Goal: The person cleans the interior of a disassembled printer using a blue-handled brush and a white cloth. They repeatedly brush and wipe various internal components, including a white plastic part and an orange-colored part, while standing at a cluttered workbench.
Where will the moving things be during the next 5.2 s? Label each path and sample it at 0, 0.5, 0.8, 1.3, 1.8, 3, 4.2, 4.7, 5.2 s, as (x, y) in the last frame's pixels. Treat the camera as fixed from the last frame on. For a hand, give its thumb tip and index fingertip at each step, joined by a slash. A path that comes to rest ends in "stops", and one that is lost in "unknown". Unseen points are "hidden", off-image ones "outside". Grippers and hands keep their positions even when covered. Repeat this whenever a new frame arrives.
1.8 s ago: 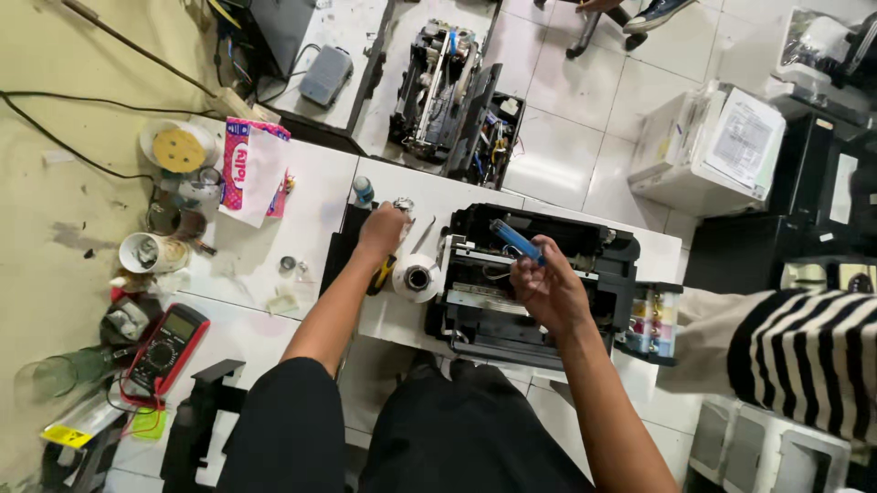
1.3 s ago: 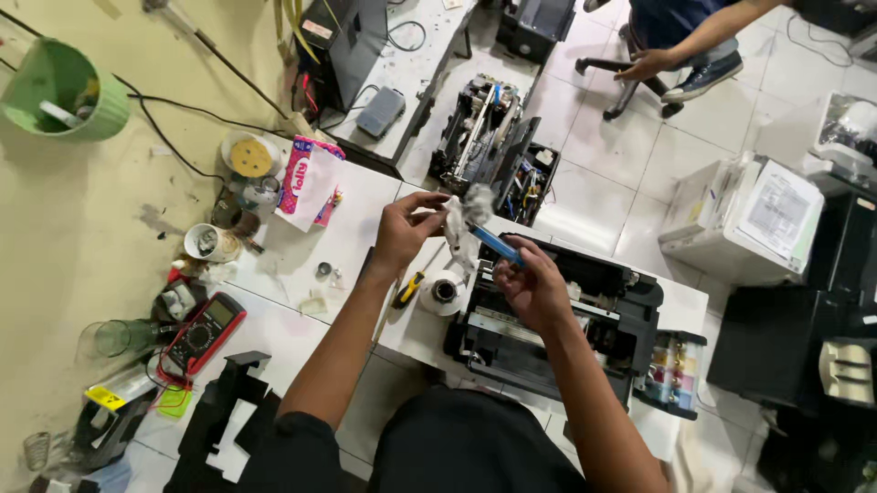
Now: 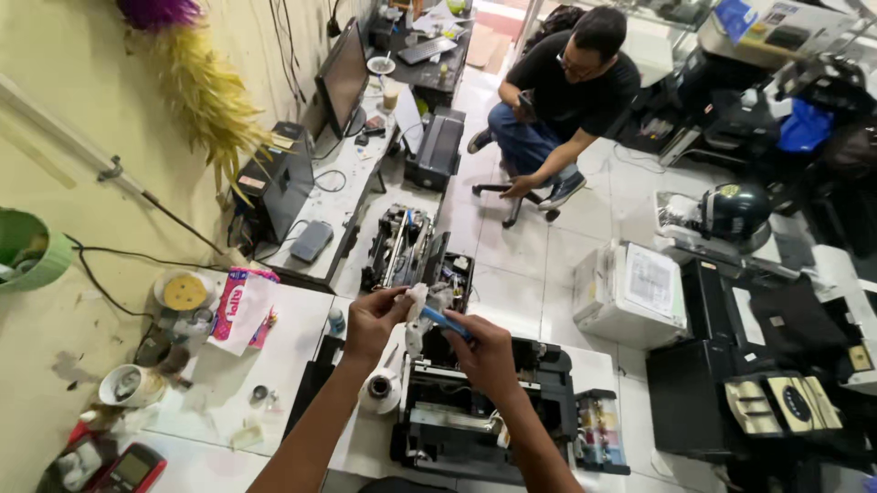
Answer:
syringe-like tool with blue handle: (444, 320) (446, 340) (454, 345) (458, 343) (518, 358) (575, 444) (543, 433) stops
crumpled stained white cloth: (418, 312) (422, 332) (428, 341) (429, 347) (370, 347) stops
white and orange plastic ink part: (503, 435) (503, 435) (503, 435) (503, 435) (503, 435) (505, 403) (497, 430) stops
left hand: (416, 299)/(413, 290) (424, 322)/(418, 309) (433, 329)/(429, 320) (434, 329)/(429, 320) (379, 345)/(378, 330) (506, 421)/(500, 390) (490, 431)/(476, 427) (471, 406)/(474, 396) (460, 464)/(462, 447)
right hand: (445, 331)/(443, 312) (444, 348)/(445, 329) (457, 353)/(455, 333) (461, 350)/(460, 333) (518, 369)/(520, 356) (570, 452)/(566, 445) (541, 442)/(539, 441) stops

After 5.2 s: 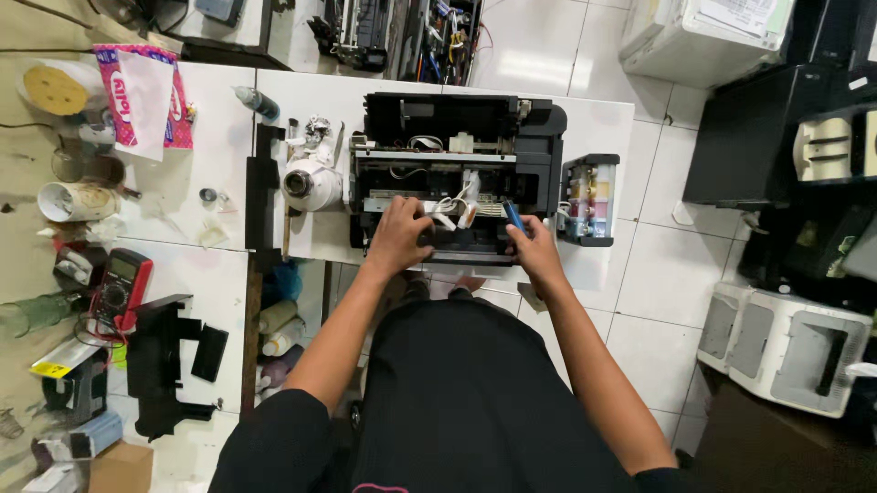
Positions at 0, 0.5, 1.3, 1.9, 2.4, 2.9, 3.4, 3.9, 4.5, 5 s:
syringe-like tool with blue handle: (515, 216) (513, 215) (499, 228) (497, 229) (504, 230) (501, 223) (495, 222) (500, 225) (497, 227) (496, 219)
left hand: (426, 247)/(424, 232) (472, 224)/(459, 225) (458, 211)/(457, 207) (462, 212)/(452, 202) (467, 210)/(462, 194) (468, 208)/(464, 190) (466, 208)/(463, 191) stops
right hand: (508, 225)/(510, 220) (505, 225)/(508, 221) (499, 229)/(497, 219) (496, 232)/(493, 222) (499, 231)/(496, 219) (498, 227)/(496, 215) (493, 227)/(492, 213) (514, 235)/(519, 228) (510, 246)/(516, 241) (519, 231)/(534, 230)

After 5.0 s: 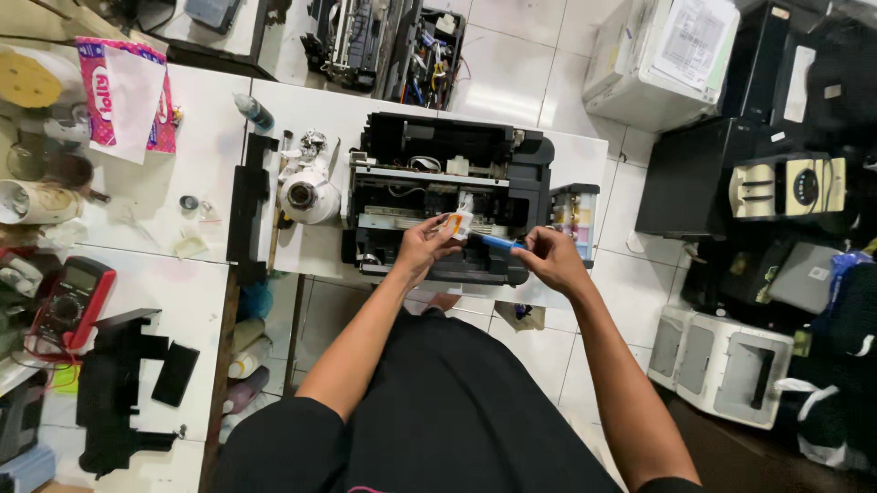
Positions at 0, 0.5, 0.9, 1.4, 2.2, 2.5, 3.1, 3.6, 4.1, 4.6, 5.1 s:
right hand: (514, 253)/(527, 253) (518, 250)/(545, 254) (518, 246)/(554, 252) (513, 245)/(553, 254) stops

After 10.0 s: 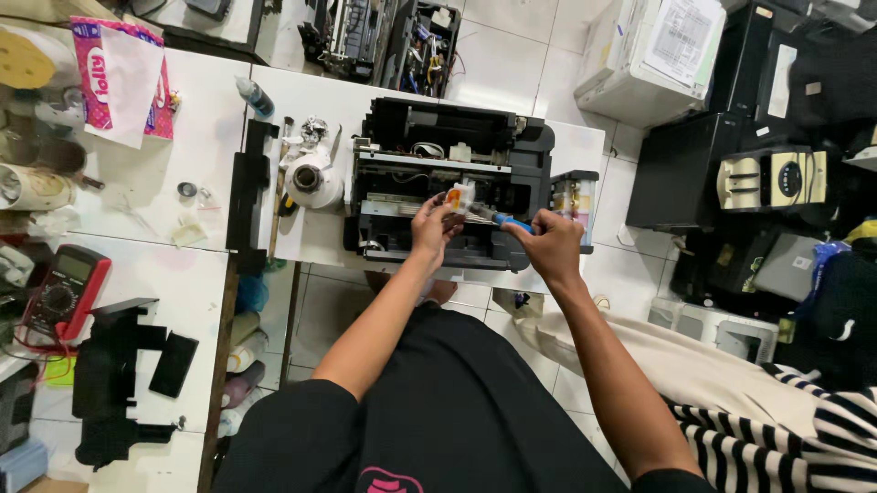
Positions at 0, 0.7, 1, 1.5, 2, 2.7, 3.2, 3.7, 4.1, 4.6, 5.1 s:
syringe-like tool with blue handle: (502, 219) (490, 228) (492, 232) (489, 230) (469, 237) (496, 262) (468, 251) (445, 243) (430, 232) (428, 245) (428, 246)
left hand: (449, 204)/(445, 195) (487, 208)/(495, 223) (487, 211)/(497, 227) (488, 211)/(497, 224) (474, 223)/(478, 238) (492, 237)/(500, 238) (477, 235)/(486, 244) (461, 239)/(458, 254) (442, 238)/(432, 246) (441, 242)/(438, 254) (444, 240)/(442, 251)
right hand: (503, 226)/(539, 239) (479, 234)/(504, 246) (488, 237)/(503, 253) (492, 245)/(504, 265) (477, 275)/(490, 274) (462, 215)/(468, 218) (456, 211)/(456, 213) (467, 194)/(468, 205) (466, 202)/(465, 208) (458, 206)/(458, 210) (456, 208)/(456, 213)

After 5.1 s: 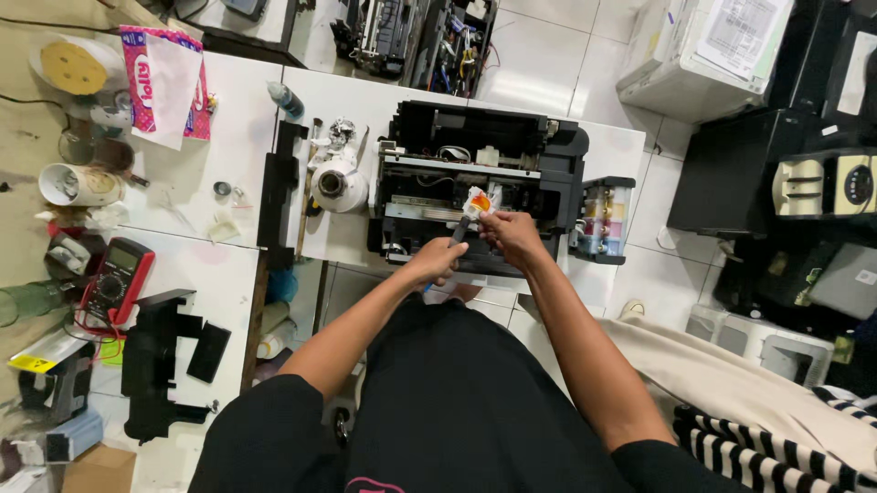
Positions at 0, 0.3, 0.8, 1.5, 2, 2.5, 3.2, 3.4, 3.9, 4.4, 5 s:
syringe-like tool with blue handle: (449, 249) (447, 250) (451, 249) (450, 262) (451, 261) (453, 257) (455, 259) (454, 259) (452, 256) (440, 228) (346, 223)
left hand: (465, 245)/(463, 255) (463, 245)/(461, 257) (465, 246)/(463, 257) (466, 255)/(461, 269) (470, 254)/(463, 267) (470, 251)/(466, 262) (471, 251)/(464, 263) (472, 248)/(462, 260) (469, 246)/(462, 258) (442, 191)/(454, 188) (345, 190)/(368, 184)
right hand: (479, 212)/(479, 217) (477, 209)/(477, 215) (482, 206)/(495, 209) (475, 219)/(480, 196) (477, 216)/(481, 195) (476, 212)/(480, 193) (479, 209)/(485, 195) (477, 205)/(481, 194) (490, 199)/(495, 192) (447, 279)/(448, 202) (350, 287)/(326, 221)

